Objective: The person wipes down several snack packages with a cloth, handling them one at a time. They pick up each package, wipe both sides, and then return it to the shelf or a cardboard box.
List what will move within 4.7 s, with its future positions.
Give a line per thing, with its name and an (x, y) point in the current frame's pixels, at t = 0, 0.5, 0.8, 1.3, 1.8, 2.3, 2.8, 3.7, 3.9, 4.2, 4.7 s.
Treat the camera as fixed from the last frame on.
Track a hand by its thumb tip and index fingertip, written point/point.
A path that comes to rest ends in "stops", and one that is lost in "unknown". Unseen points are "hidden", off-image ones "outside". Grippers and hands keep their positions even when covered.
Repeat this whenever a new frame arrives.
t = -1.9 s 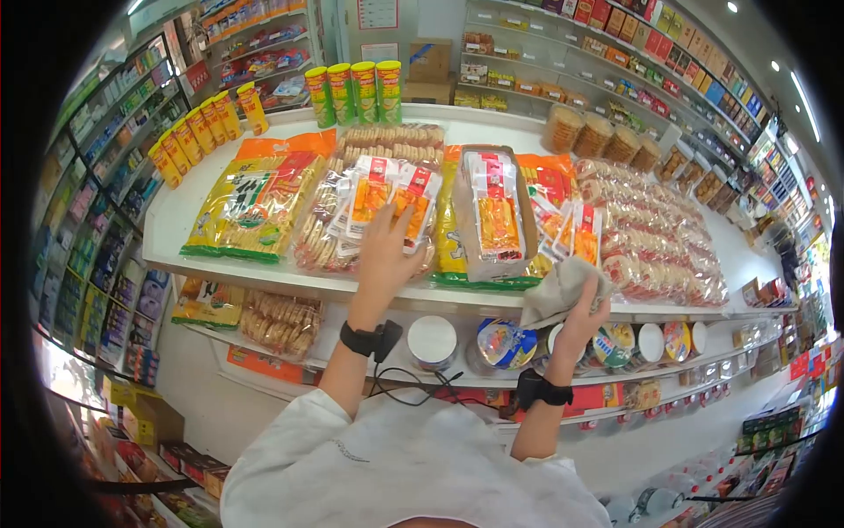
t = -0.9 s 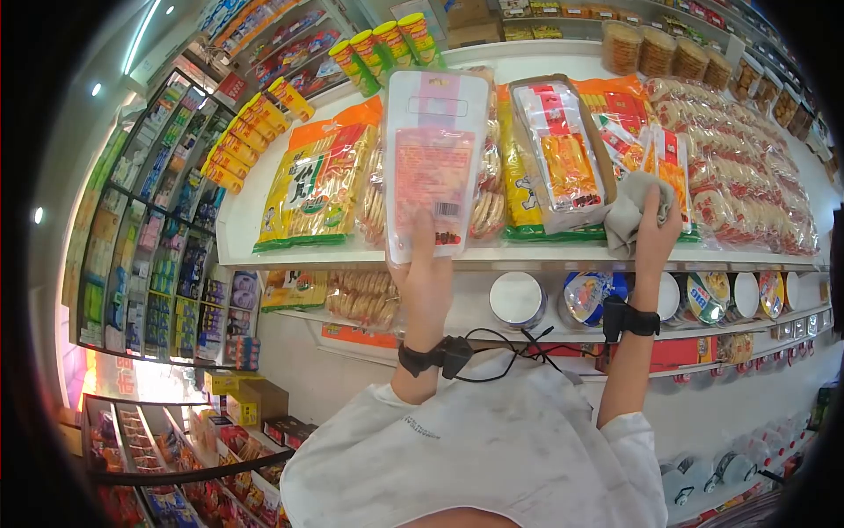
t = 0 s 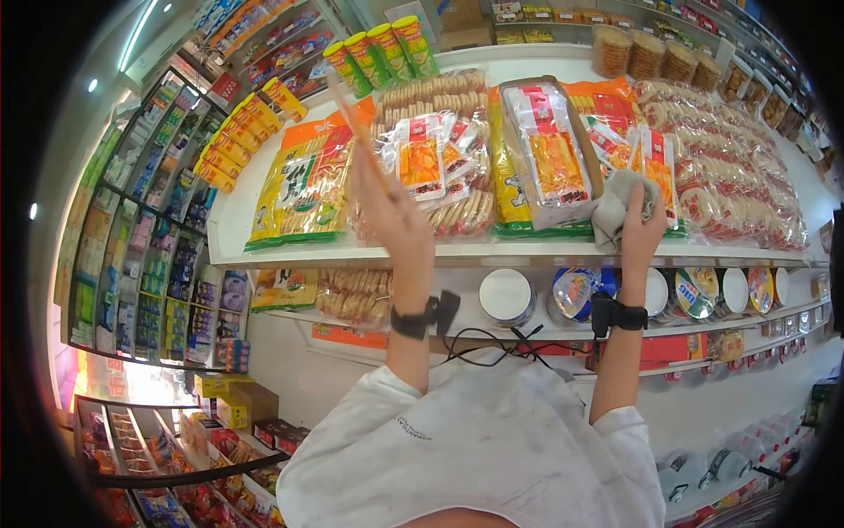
grey cloth: (620, 206) (621, 204) (619, 207) (684, 188) (560, 173) (474, 259) (569, 218) (503, 240) (454, 269) (518, 247) (460, 274)
white and orange snack packet: (363, 139) (439, 149) stops
white and orange snack packet: (550, 148) (550, 148) (557, 154) (568, 171) (545, 247) (455, 214) (419, 228) (469, 254) (456, 216) (439, 226) (472, 203)
left hand: (414, 178)/(386, 153) (524, 158)/(511, 133) (564, 148)/(529, 92) (558, 155)/(550, 133) (569, 305)/(583, 229) (425, 239)/(456, 210) (413, 227)/(435, 203) (419, 230)/(481, 205) (399, 226)/(447, 201) (382, 211)/(414, 189) (390, 240)/(451, 202)
right hand: (639, 186)/(639, 182) (638, 188)/(637, 185) (638, 190)/(636, 188) (683, 219)/(693, 208) (550, 276)/(552, 243) (460, 302)/(446, 278) (567, 255)/(575, 243) (487, 285)/(489, 234) (486, 306)/(457, 258) (499, 293)/(496, 272) (459, 322)/(451, 277)

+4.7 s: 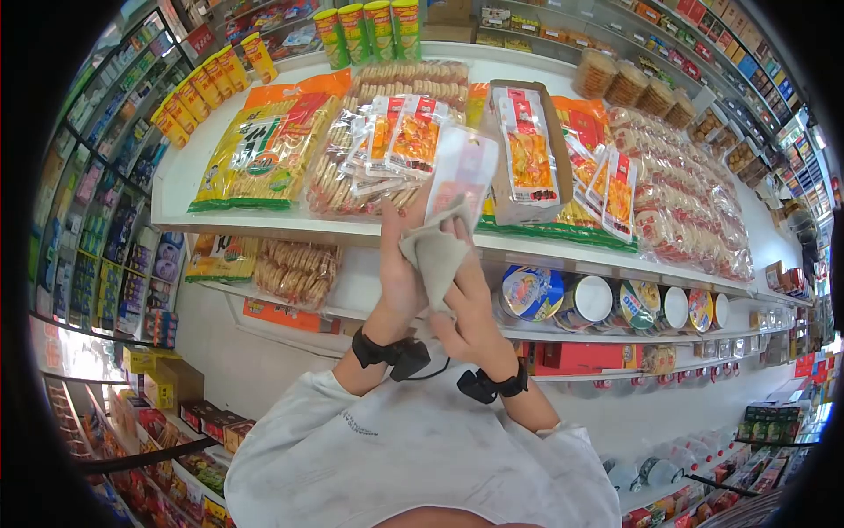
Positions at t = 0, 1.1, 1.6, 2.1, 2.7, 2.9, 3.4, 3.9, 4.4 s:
grey cloth: (435, 255) (492, 222) (474, 241) (605, 261) (630, 276) (633, 276) (633, 261) (454, 249) (557, 182)
white and orange snack packet: (458, 185) (434, 216) (427, 218) (624, 193) stops
white and orange snack packet: (527, 145) (527, 145) (527, 145) (527, 145) (533, 148) (542, 132) (466, 156) (429, 131) (513, 225)
left hand: (368, 209)/(439, 180) (406, 202)/(420, 172) (417, 212)/(429, 163) (473, 185)/(477, 162) (539, 161)/(531, 96) (547, 155)/(543, 88) (481, 157)/(356, 78) (456, 224)/(397, 158) (504, 241)/(497, 196)
right hand: (428, 305)/(426, 256) (489, 254)/(485, 216) (447, 289)/(464, 241) (621, 235)/(617, 233) (627, 266)/(637, 260) (630, 271)/(638, 264) (639, 255)/(642, 250) (440, 306)/(448, 247) (523, 228)/(546, 174)

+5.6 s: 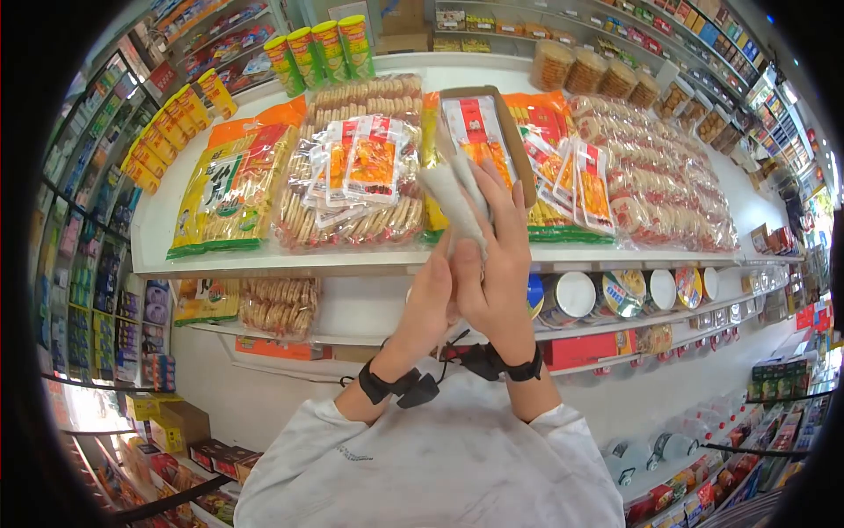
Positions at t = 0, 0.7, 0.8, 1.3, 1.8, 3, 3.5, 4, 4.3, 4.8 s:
grey cloth: (459, 198) (471, 275) (462, 291) (465, 272) (447, 263) (601, 252) (599, 256) (503, 286) (473, 277) (418, 258)
white and orange snack packet: (446, 172) (423, 229) (425, 220) (437, 199) (421, 204) (581, 163) stops
white and orange snack packet: (479, 139) (479, 139) (479, 139) (479, 139) (479, 139) (483, 155) (485, 168) (458, 232) (385, 253) (349, 240)
left hand: (423, 250)/(450, 222) (364, 208)/(402, 196) (372, 214)/(403, 200) (450, 238)/(437, 195) (390, 242)/(414, 221) (491, 180)/(469, 137) (492, 190)/(476, 150) (456, 237)/(428, 197) (380, 249)/(378, 225) (373, 262)/(417, 243)
right hand: (455, 241)/(463, 178) (468, 272)/(464, 252) (444, 283)/(450, 250) (449, 292)/(457, 266) (438, 312)/(436, 259) (623, 241)/(621, 228) (631, 258)/(624, 236) (463, 285)/(462, 271) (458, 282)/(460, 273) (393, 292)/(391, 243)

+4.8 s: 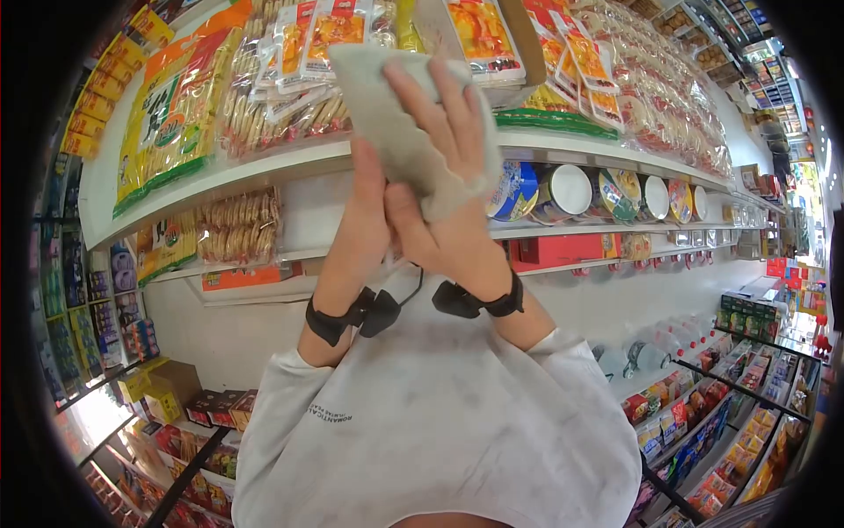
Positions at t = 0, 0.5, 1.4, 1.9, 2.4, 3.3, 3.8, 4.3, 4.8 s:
grey cloth: (415, 129) (274, 188) (411, 202) (464, 210) (514, 251) (589, 101) (614, 131) (426, 149) (341, 150)
white and orange snack packet: (319, 119) (289, 112) (377, 146) (350, 159) (395, 202) (548, 42) stops
white and orange snack packet: (480, 32) (480, 32) (480, 32) (480, 32) (480, 32) (487, 28) (496, 24) (343, 100) (223, 205)
left hand: (348, 141)/(404, 117) (241, 197)/(279, 152) (307, 163)/(265, 130) (303, 175)/(334, 137) (412, 238)/(415, 186) (519, 37)/outside (518, 34)/outside (334, 100)/(249, 44) (198, 237)/(185, 207)
right hand: (380, 181)/(375, 111) (314, 229)/(270, 183) (368, 215)/(377, 184) (468, 213)/(464, 183) (487, 260)/(477, 215) (595, 92)/(604, 78) (656, 137)/(640, 121) (372, 175)/(375, 122) (349, 128)/(345, 108)

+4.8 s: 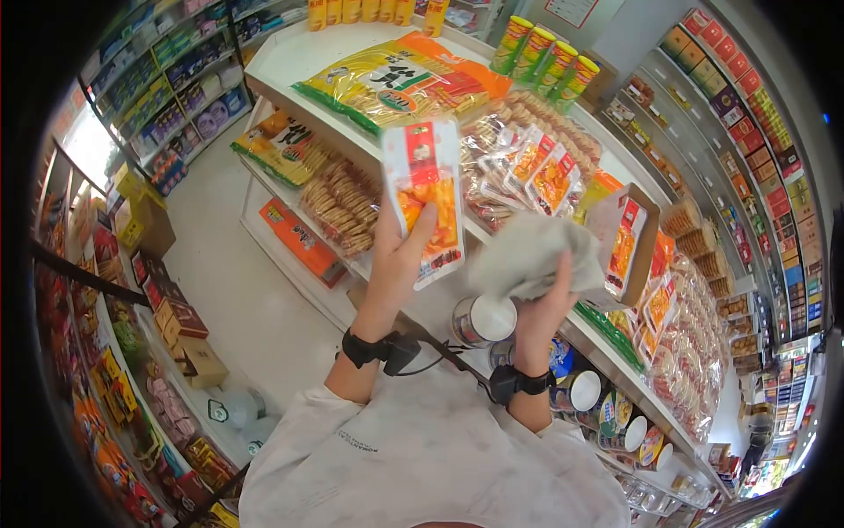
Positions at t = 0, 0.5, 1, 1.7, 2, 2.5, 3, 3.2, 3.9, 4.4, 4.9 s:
grey cloth: (530, 257) (520, 228) (539, 273) (448, 259) (519, 257) (497, 288) (467, 281) (513, 280) (649, 350) (645, 360) (656, 359)
white and orange snack packet: (425, 202) (456, 218) (484, 233) (437, 190) (441, 215) (459, 220) (455, 175) (453, 179) (685, 298) (664, 303) (664, 303)
white and orange snack packet: (625, 247) (625, 247) (625, 247) (625, 247) (625, 247) (625, 247) (625, 247) (625, 247) (625, 247) (630, 252) (647, 252)
left hand: (439, 208)/(438, 180) (495, 256)/(509, 244) (475, 213)/(467, 178) (407, 180)/(465, 171) (431, 188)/(451, 180) (461, 202)/(461, 181) (433, 190)/(444, 175) (449, 200)/(461, 180) (610, 251)/(614, 245) (628, 285)/(652, 232) (656, 281)/(675, 210)
right hand: (550, 253)/(550, 239) (493, 277)/(508, 243) (504, 273)/(519, 251) (438, 302)/(435, 284) (499, 274)/(507, 251) (482, 274)/(491, 256) (479, 300)/(485, 259) (505, 288)/(515, 261) (669, 349)/(678, 347) (658, 371)/(666, 377) (665, 368)/(670, 360)

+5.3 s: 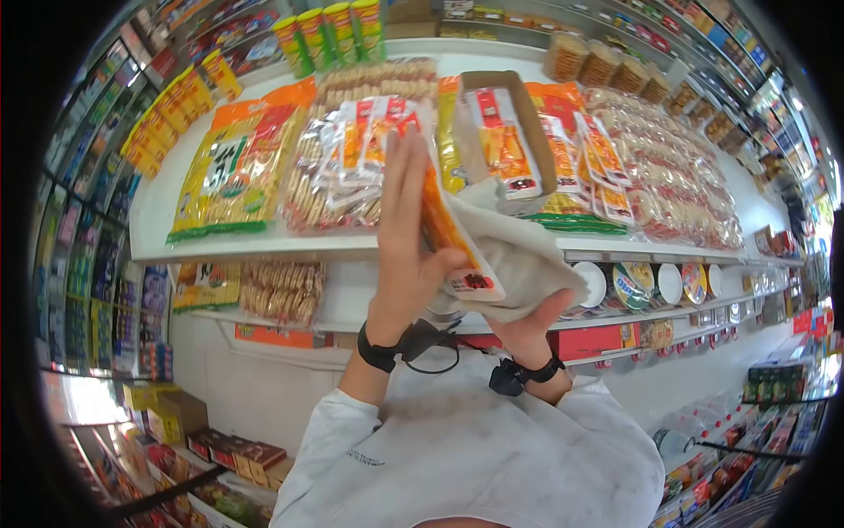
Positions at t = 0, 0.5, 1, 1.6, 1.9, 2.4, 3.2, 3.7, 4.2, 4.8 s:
grey cloth: (512, 261) (450, 239) (362, 281) (460, 308) (533, 321) (650, 404) (627, 406) (550, 424) (507, 457) (472, 484)
white and orange snack packet: (452, 224) (322, 260) (308, 265) (389, 285) (457, 299) (516, 333) (596, 377) (538, 409) (492, 459) (459, 494)
left hand: (491, 252)/(427, 142) (324, 266)/(272, 242) (292, 282)/(306, 265) (369, 281)/(393, 266) (434, 287)/(453, 263) (634, 409)/(628, 396) (617, 367)/(624, 362) (558, 408)/(565, 401) (517, 477)/(532, 468) (487, 511)/(509, 501)
right hand: (546, 294)/(488, 234) (433, 269)/(450, 226) (353, 297)/(361, 256) (444, 334)/(448, 319) (525, 337)/(534, 316) (627, 418)/(658, 389) (625, 420)/(619, 389) (537, 422)/(551, 410) (487, 444)/(506, 443) (455, 471)/(491, 472)

